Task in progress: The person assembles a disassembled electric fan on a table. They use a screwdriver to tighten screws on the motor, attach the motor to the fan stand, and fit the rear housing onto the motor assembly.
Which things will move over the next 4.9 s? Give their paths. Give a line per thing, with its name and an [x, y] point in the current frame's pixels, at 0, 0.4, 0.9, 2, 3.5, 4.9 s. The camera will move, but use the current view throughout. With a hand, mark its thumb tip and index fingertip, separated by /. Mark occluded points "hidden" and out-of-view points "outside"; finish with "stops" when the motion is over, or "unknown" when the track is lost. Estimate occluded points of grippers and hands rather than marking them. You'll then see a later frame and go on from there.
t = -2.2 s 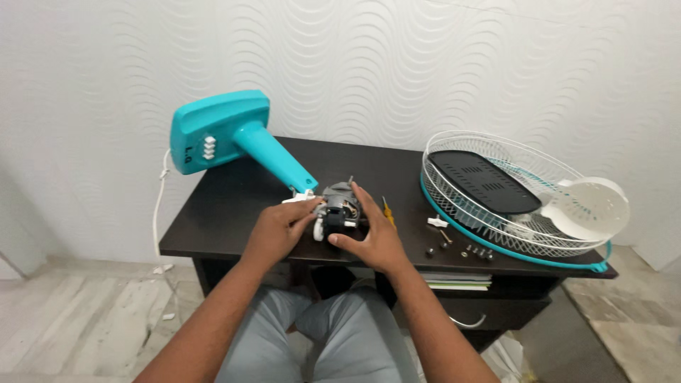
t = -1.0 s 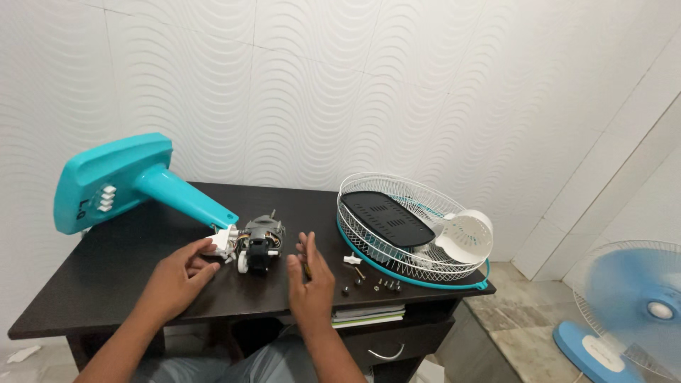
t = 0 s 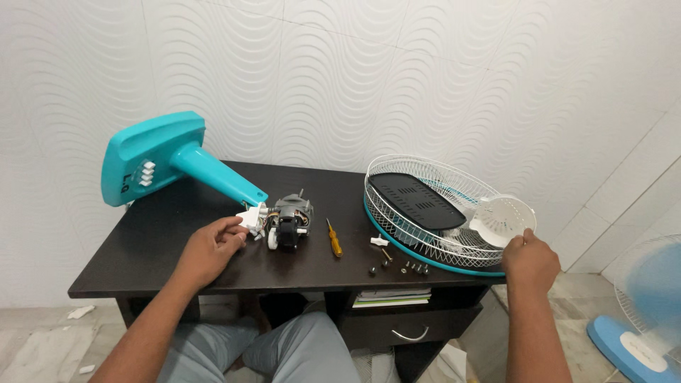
grey metal fan motor: [288, 219] [288, 219] [288, 219] [288, 219] [270, 280] [243, 312]
white plastic rear motor housing: [503, 220] [525, 205] [420, 206] [134, 263] [160, 355] [120, 322]
left hand: [239, 236]/[239, 219] [237, 236]/[237, 220] [237, 236]/[236, 218] [102, 262]/[100, 256] [114, 335]/[119, 344] [69, 310]/[91, 315]
right hand: [520, 237]/[527, 231] [542, 234]/[566, 215] [434, 258]/[436, 250] [202, 304]/[207, 297] [261, 268]/[305, 263] [236, 307]/[273, 287]

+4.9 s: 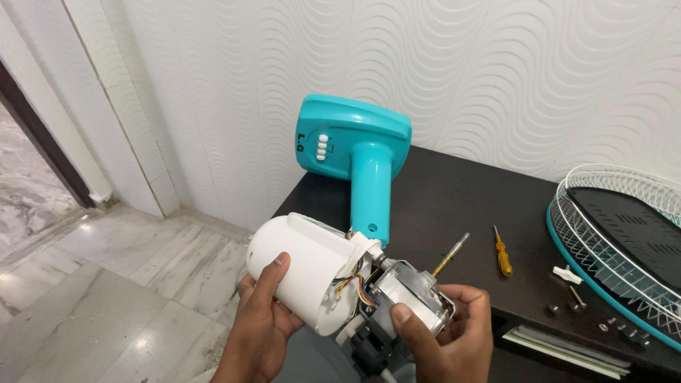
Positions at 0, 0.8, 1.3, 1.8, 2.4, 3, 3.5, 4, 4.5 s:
grey metal fan motor: [404, 304] [448, 299] [452, 302] [449, 302] [440, 298] [442, 294] [443, 295] [445, 289] [416, 286]
white plastic rear motor housing: [306, 271] [328, 305] [329, 292] [334, 285] [331, 284] [324, 286] [353, 294] [366, 284] [360, 284]
left hand: [280, 249]/[286, 255] [302, 281]/[291, 301] [302, 292]/[302, 293] [302, 280]/[304, 290] [297, 271]/[303, 274] [286, 272]/[296, 267] [319, 287]/[324, 287] [335, 263]/[335, 276] [331, 262]/[337, 282]
right hand: [404, 300]/[439, 290] [458, 296]/[506, 311] [462, 296]/[506, 314] [456, 297]/[508, 316] [432, 302]/[498, 308] [433, 298]/[506, 295] [428, 300]/[491, 298] [439, 291]/[514, 284] [442, 281]/[436, 269]

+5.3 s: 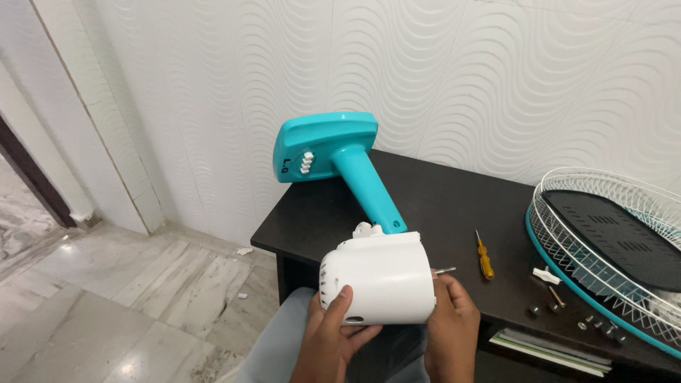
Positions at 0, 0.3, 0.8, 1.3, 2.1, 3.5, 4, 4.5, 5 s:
grey metal fan motor: [434, 277] hidden hidden hidden hidden hidden [438, 248] [432, 244] [431, 246]
white plastic rear motor housing: [378, 280] [388, 279] [419, 257] [424, 251] [424, 252] [422, 248] [357, 237] [373, 193] [377, 182]
left hand: [343, 277]/[334, 288] [356, 280]/[350, 282] [387, 273]/[376, 272] [369, 222]/[368, 204] [381, 232]/[398, 199] [403, 295]/[378, 216] [329, 277]/[318, 194] [320, 201]/[360, 194] [327, 180]/[371, 191]
right hand: [435, 277]/[420, 277] [458, 265]/[437, 266] [451, 244]/[449, 248] [465, 240]/[457, 234] [466, 244]/[460, 231] [499, 241]/[470, 233] [477, 245]/[474, 230] [468, 247]/[479, 232] [468, 257]/[495, 236]

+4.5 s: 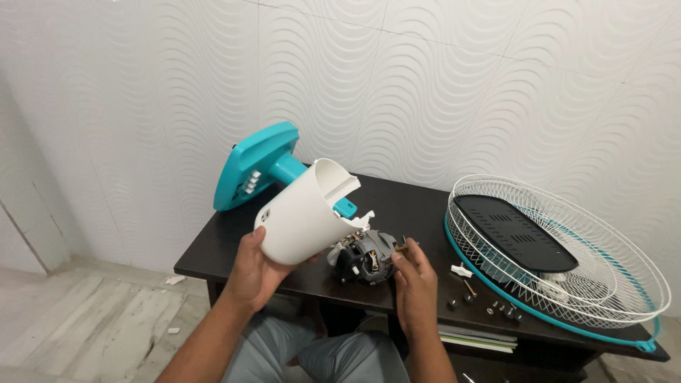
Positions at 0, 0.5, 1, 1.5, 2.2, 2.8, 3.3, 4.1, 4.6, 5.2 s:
white plastic rear motor housing: [309, 214] [312, 203] [325, 208] [324, 207] [306, 200] [454, 203] outside [625, 265] [615, 273] [572, 274]
left hand: [257, 225]/[297, 215] [263, 203]/[308, 211] [272, 206]/[316, 215] [267, 206]/[315, 216] [251, 211]/[300, 212] [279, 218]/[306, 219] [295, 224]/[312, 226] [306, 226]/[317, 226] [307, 230]/[317, 227] [313, 232]/[320, 228]
right hand: [397, 256]/[406, 241] [398, 264]/[419, 244] [399, 260]/[419, 239] [408, 254]/[419, 239] [408, 259]/[422, 244] [443, 265]/[447, 252] [628, 283]/[637, 286] [602, 299]/[630, 301] [604, 299]/[628, 301] [576, 315]/[602, 319]

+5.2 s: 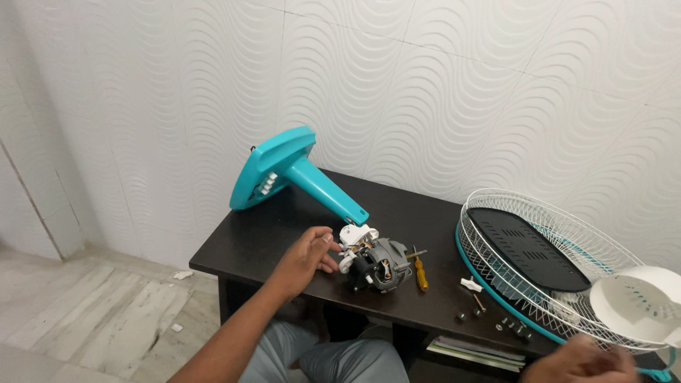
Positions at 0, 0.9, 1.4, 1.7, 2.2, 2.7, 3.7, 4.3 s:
teal fan stand with base: [292, 170] [292, 170] [288, 173] [238, 191] [203, 228] [202, 235] [277, 272] [344, 274]
grey metal fan motor: [378, 265] [374, 263] [376, 266] [379, 271] [383, 271] [388, 274] [511, 175] [447, 98]
left hand: [327, 237]/[334, 233] [332, 264]/[344, 251] [332, 227]/[354, 214] [299, 239]/[314, 217] [292, 260]/[300, 230] [291, 269]/[304, 238] [374, 224]/[355, 173] [408, 214]/[372, 177]
right hand: [593, 340]/[619, 347] [342, 275]/[405, 244] [352, 292]/[400, 242] [356, 296]/[395, 248] [365, 289]/[398, 251] [374, 295]/[404, 254] [492, 243]/[541, 119] [453, 168]/[433, 36]

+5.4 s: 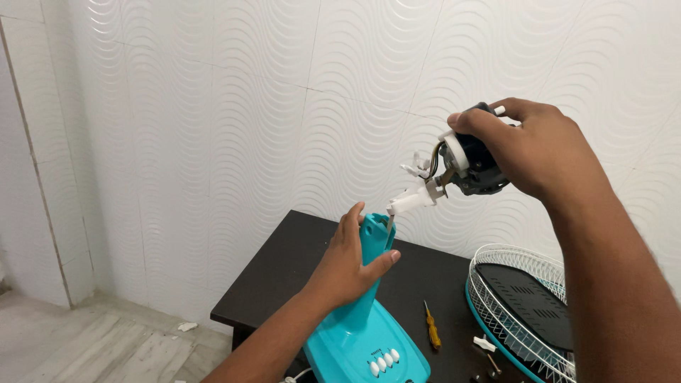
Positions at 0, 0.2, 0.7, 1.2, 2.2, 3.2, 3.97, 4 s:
teal fan stand with base: [358, 314] [359, 311] [359, 311] [359, 311] [347, 302] stops
grey metal fan motor: [475, 157] [469, 160] [429, 148] [398, 132] [396, 138] [400, 146] [392, 144] [391, 144]
left hand: [397, 256]/[359, 204] [422, 245]/[375, 174] [445, 190]/[430, 173] [399, 163]/[398, 166] [374, 163]/[400, 160] [380, 170]/[399, 172] [370, 163]/[392, 165] [370, 163]/[392, 165]
right hand: [461, 126]/[489, 129] [449, 129]/[491, 134] [404, 130]/[461, 129] [409, 114]/[451, 84] [361, 245]/[363, 230] stops

